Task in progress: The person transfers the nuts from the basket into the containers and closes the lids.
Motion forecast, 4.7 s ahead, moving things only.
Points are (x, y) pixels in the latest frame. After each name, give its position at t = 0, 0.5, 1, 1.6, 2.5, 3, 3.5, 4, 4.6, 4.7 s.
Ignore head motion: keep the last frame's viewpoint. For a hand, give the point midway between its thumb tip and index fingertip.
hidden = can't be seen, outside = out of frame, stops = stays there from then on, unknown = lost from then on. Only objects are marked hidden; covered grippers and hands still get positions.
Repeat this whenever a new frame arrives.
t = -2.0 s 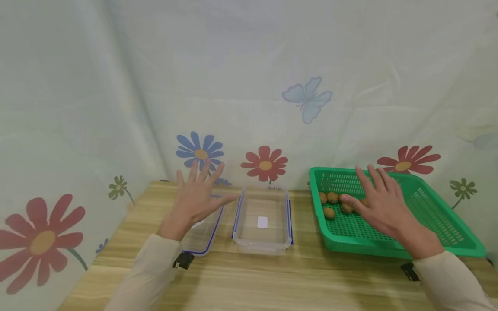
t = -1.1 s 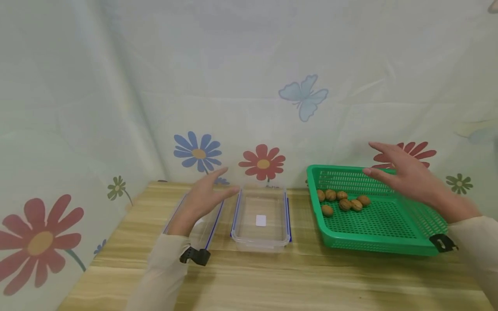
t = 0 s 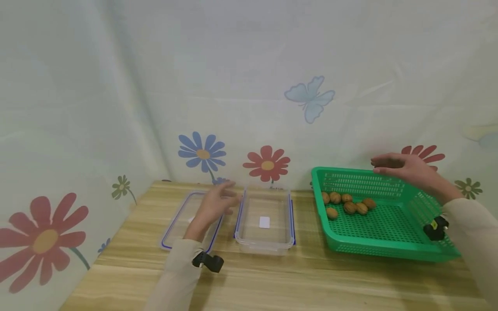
brown walnut: (369, 204) (369, 204) (369, 204) (369, 204) (369, 201) (366, 183) (353, 170) (339, 164) (311, 173) (304, 176)
left hand: (235, 189) (239, 198) stops
right hand: (366, 166) (363, 175) (363, 183) (361, 194) (361, 197) (358, 181) (346, 169) (335, 163) (308, 172) (302, 175)

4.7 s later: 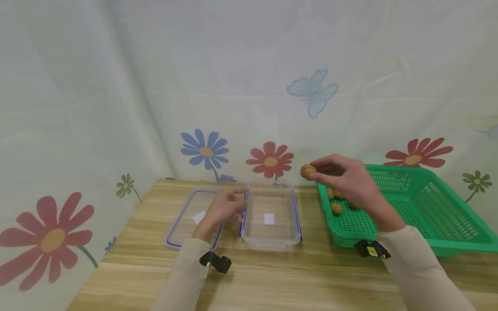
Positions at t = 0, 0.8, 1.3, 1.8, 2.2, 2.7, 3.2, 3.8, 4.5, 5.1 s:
brown walnut: (308, 172) (282, 193) (271, 202) (264, 211) (258, 221) (255, 229) (253, 232) stops
right hand: (306, 171) (280, 192) (268, 200) (261, 209) (254, 218) (250, 226) (249, 228) (250, 230) (251, 229) (261, 214)

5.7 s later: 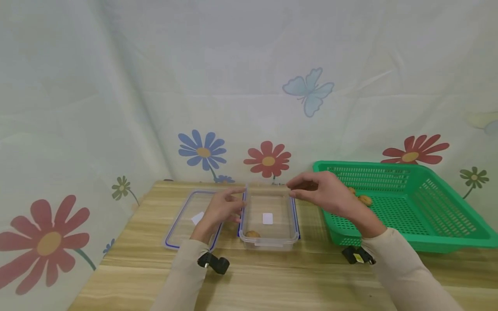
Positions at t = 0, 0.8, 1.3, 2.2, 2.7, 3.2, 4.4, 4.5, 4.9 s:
light brown walnut: (366, 200) (366, 200) (366, 200) (366, 200) (366, 200) (366, 200) (364, 195) (364, 192) (360, 178)
right hand: (283, 191) (307, 178) (318, 172) (343, 167) (349, 176) (354, 185) (357, 192) (356, 189) (352, 177)

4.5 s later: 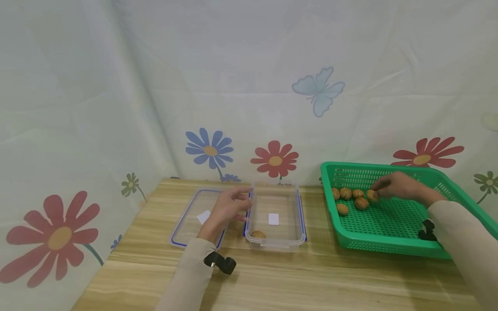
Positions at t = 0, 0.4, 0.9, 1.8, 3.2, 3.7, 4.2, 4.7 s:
light brown walnut: (373, 195) (369, 181) (362, 165) (323, 168) (281, 206) (276, 221) (271, 231) (270, 235)
right hand: (364, 191) (361, 179) (354, 164) (319, 167) (277, 204) (271, 218) (266, 228) (266, 231)

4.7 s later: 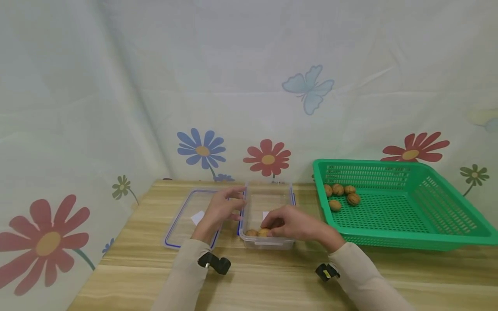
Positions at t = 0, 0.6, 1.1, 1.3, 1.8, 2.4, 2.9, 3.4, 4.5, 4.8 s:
right hand: (260, 230) (261, 232) (261, 229) (262, 224) (272, 207) (298, 180) (315, 166) (327, 164) (341, 180) (344, 185)

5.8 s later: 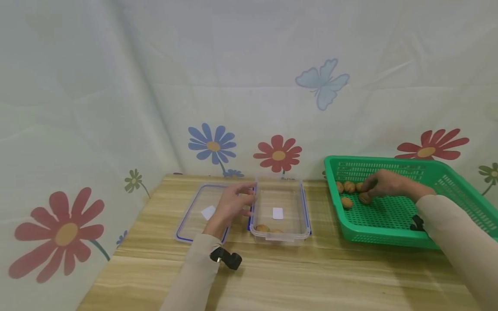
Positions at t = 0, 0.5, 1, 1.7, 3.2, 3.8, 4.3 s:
dark brown walnut: (365, 198) (365, 197) (360, 181) (345, 169) (301, 205) (297, 214) (294, 222)
right hand: (355, 193) (356, 192) (353, 178) (338, 169) (296, 203) (290, 211) (287, 218)

